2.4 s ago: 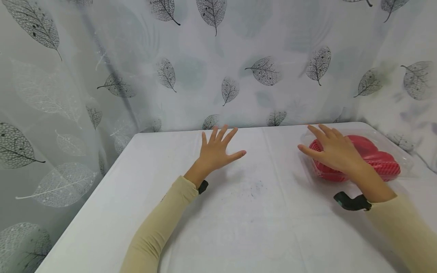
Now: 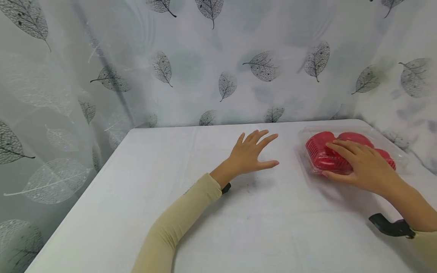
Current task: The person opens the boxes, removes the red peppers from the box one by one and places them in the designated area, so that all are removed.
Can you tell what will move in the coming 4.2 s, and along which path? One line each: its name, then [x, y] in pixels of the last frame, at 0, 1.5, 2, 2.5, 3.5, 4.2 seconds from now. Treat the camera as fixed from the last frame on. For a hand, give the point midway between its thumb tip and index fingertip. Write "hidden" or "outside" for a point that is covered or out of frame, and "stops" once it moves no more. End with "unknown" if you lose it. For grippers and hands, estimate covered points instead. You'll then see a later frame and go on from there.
left hand: [279, 149] [324, 160] stops
right hand: [331, 162] [334, 163] [332, 165] [335, 165] [346, 165] [356, 165]

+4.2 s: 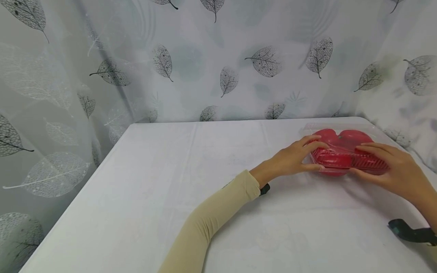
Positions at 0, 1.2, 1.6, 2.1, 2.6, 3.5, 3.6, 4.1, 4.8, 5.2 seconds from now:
right hand: [358, 162] [374, 160] [378, 159] [378, 156] [379, 156] [384, 157] [383, 156] [386, 155] stops

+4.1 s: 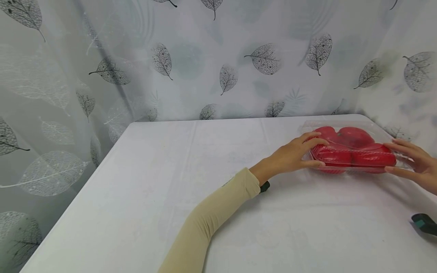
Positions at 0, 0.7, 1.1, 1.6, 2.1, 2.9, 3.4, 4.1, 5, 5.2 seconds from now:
left hand: [328, 156] [328, 155] [328, 155] [327, 156] [326, 156] [322, 152] [320, 147] [314, 145] [316, 148] [317, 149]
right hand: [386, 152] [386, 152] [388, 153] [392, 153] [399, 151] [401, 151] [399, 151] [399, 151] [395, 154] [396, 155]

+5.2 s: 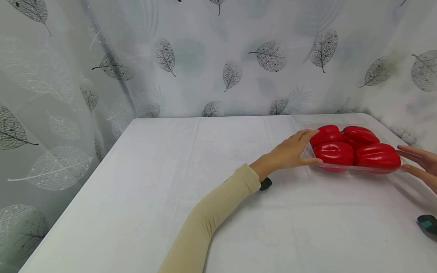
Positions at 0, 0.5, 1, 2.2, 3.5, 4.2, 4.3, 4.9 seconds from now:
left hand: [322, 146] [327, 152] [335, 155] [337, 153] [340, 152] stops

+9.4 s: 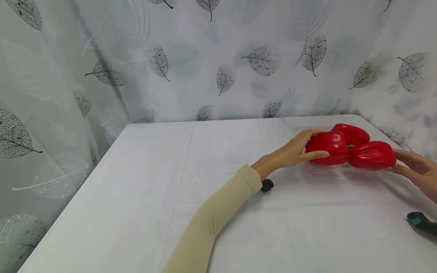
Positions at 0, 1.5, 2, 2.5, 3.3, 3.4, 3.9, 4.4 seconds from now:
red bell pepper: [326, 148] [319, 146] [314, 145] [309, 143] [292, 140] [290, 139] [285, 139] [281, 139]
left hand: [328, 144] [317, 142] [312, 141] [305, 140] [292, 137] [290, 136] [285, 135] [281, 135]

